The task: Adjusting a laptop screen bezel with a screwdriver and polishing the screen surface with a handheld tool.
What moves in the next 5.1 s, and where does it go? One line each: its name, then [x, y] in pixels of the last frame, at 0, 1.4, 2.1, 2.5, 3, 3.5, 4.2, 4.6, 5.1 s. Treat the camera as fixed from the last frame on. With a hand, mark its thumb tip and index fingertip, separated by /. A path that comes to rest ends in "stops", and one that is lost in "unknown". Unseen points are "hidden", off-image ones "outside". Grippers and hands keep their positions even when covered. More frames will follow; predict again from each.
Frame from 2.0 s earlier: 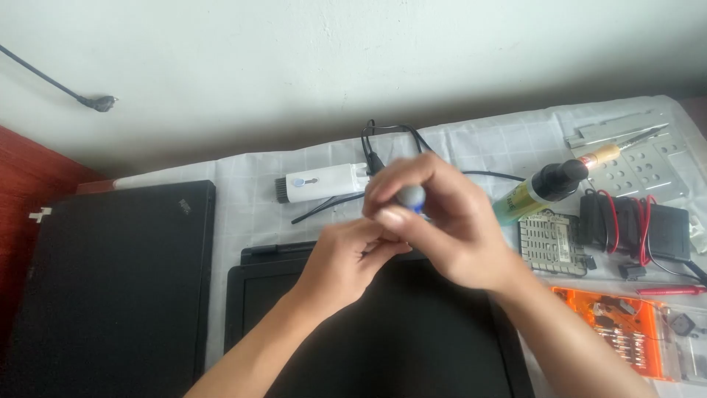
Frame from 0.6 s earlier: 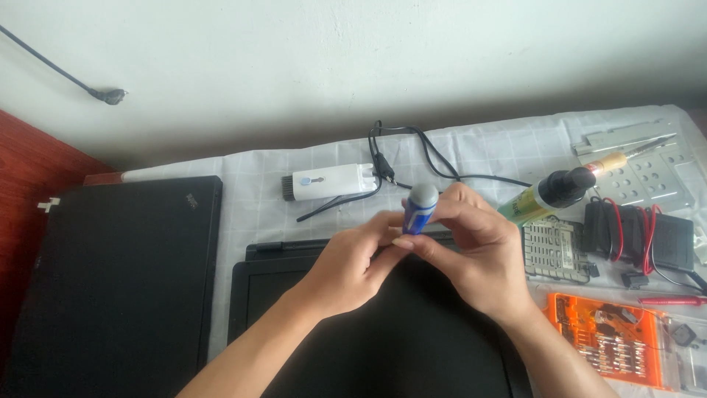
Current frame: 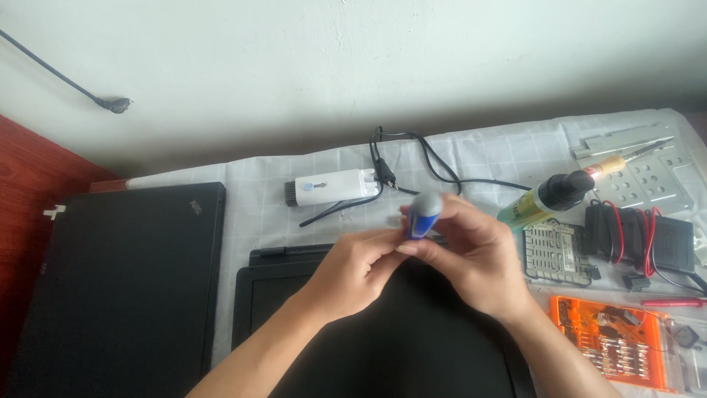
blue screwdriver with grey cap: [421, 219] hidden hidden [429, 245] [409, 240] [476, 253] [566, 270] [537, 305] [523, 309]
left hand: [410, 251]/[420, 250] [423, 245]/[403, 270] [419, 255]/[420, 266] [416, 252]/[421, 252] [424, 247]/[418, 259] [421, 250]/[411, 265] [407, 274]/[406, 256] [422, 252]/[416, 241] [411, 237]/[405, 229]
right hand: [409, 248]/[411, 221] [410, 185]/[450, 251] [471, 169]/[448, 249] [446, 165]/[429, 243] [390, 158]/[447, 224] [416, 155]/[422, 243] [523, 252]/[509, 276] [500, 289]/[503, 262] [492, 288]/[504, 263]

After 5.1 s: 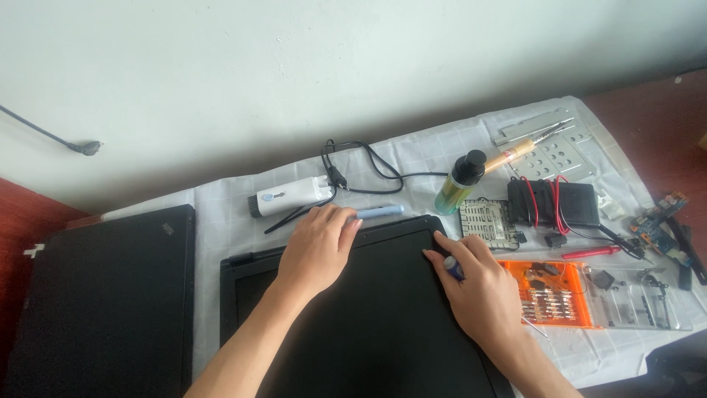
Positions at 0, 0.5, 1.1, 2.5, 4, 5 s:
blue screwdriver with grey cap: [456, 270] [481, 314] [564, 278] [526, 298] [538, 295] [521, 307]
left hand: [357, 223]/[354, 219] [360, 223]/[355, 219] [417, 293]/[419, 252] [482, 323]/[480, 269] [480, 324]/[480, 270] [477, 307]/[470, 303]
right hand: [428, 256]/[438, 235] [451, 295]/[457, 272] [530, 263]/[530, 260] [519, 295]/[509, 287] [518, 295]/[516, 295] [486, 298]/[496, 311]

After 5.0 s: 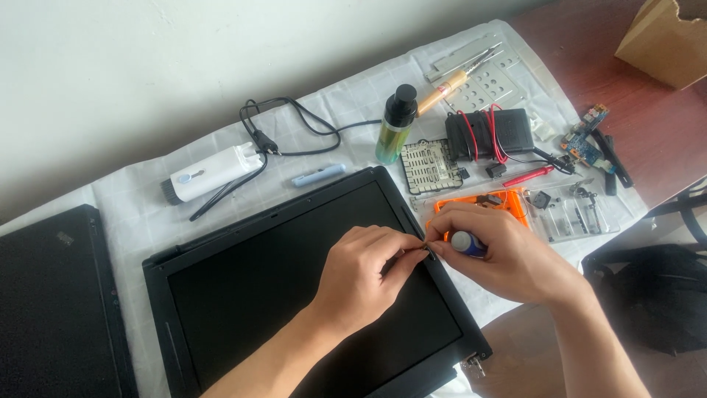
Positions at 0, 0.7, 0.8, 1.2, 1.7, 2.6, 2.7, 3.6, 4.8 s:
blue screwdriver with grey cap: [468, 244] [480, 224] [483, 224] [490, 217] [384, 259] [293, 229] [292, 230] [293, 227] [193, 133]
left hand: [426, 254]/[419, 252] [415, 250]/[416, 241] [416, 249]/[417, 240] [416, 248]/[415, 238] [320, 251]/[320, 257] [216, 222]/[229, 206] [218, 223]/[233, 208] [220, 233]/[220, 220] [222, 237]/[224, 226]
right hand: [434, 243]/[445, 253] [455, 228]/[450, 230] [461, 227]/[454, 225] [459, 225]/[461, 222] [343, 260]/[331, 253] [233, 212]/[233, 231] [235, 214]/[236, 232] [236, 192]/[237, 217] [149, 84]/[148, 123]

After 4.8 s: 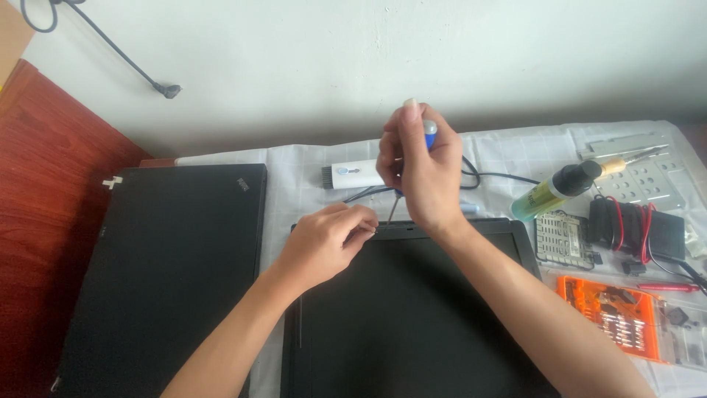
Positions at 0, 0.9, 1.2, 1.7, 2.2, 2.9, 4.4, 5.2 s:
blue screwdriver with grey cap: [420, 149] [402, 156] [404, 156] [388, 164] [374, 200] [378, 191] [378, 193] [393, 194]
left hand: [368, 233]/[376, 225] [377, 224]/[380, 218] stops
right hand: [412, 106]/[387, 131] [387, 119]/[368, 143] [390, 118]/[371, 142] [416, 129]/[370, 148] [373, 202]/[358, 180] [372, 209]/[371, 168] [366, 224]/[375, 200] [371, 210]/[356, 162]

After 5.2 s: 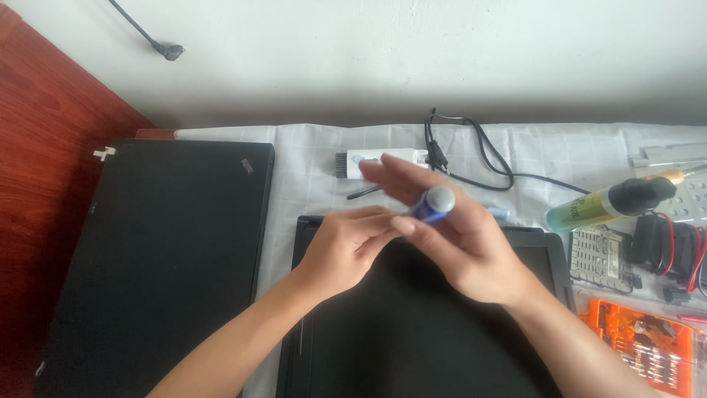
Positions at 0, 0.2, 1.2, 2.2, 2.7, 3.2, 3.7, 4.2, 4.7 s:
blue screwdriver with grey cap: [429, 208] [410, 192] [415, 212] [434, 208] [429, 200] [416, 224] [706, 339] [607, 365] [629, 363]
left hand: [398, 230]/[412, 225] [395, 227]/[408, 223] [403, 224]/[408, 232] [406, 234]/[413, 238] [403, 237]/[415, 237] [410, 245]/[406, 246] [420, 266]/[414, 235] [423, 253]/[424, 231] [540, 365]/[553, 354]
right hand: [399, 225]/[385, 163] [407, 219]/[396, 152] [402, 175]/[430, 220] [406, 110]/[432, 222] [453, 95]/[433, 218] [495, 129]/[407, 228] outside outside/[656, 310] outside

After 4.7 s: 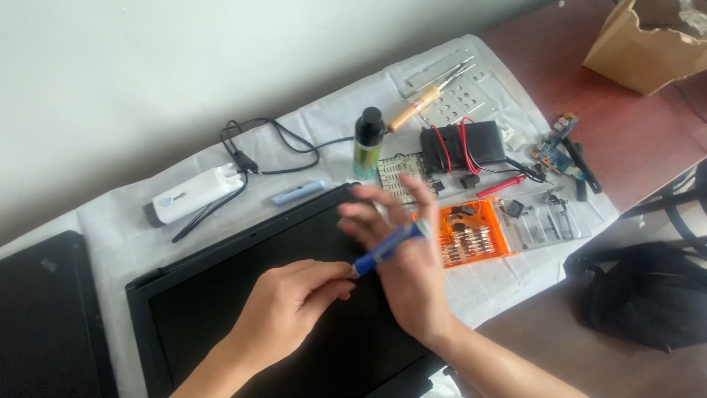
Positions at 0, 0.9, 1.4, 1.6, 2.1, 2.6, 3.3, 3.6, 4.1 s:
blue screwdriver with grey cap: [378, 253] [464, 201] [444, 216] [442, 226] [445, 224] [435, 227] [426, 225] [431, 213] [232, 241]
black Dell laptop screen panel: [296, 315] [301, 305] [303, 303] [303, 303] [303, 302] [301, 301] [302, 301] [298, 306] [291, 322]
left hand: [346, 289]/[353, 274] [345, 285]/[333, 220] [344, 281]/[333, 220] [345, 281]/[334, 220] [343, 280]/[333, 220] [341, 279]/[332, 220] [336, 279]/[327, 225] [302, 269]/[302, 237] [188, 275]/[175, 257]
right hand: [403, 248]/[402, 181] [437, 220]/[442, 220] [435, 229]/[451, 232] [439, 238]/[450, 239] [437, 231]/[448, 237] [435, 237]/[438, 232] [426, 240]/[432, 231] [407, 231]/[430, 236] [189, 251]/[206, 238]

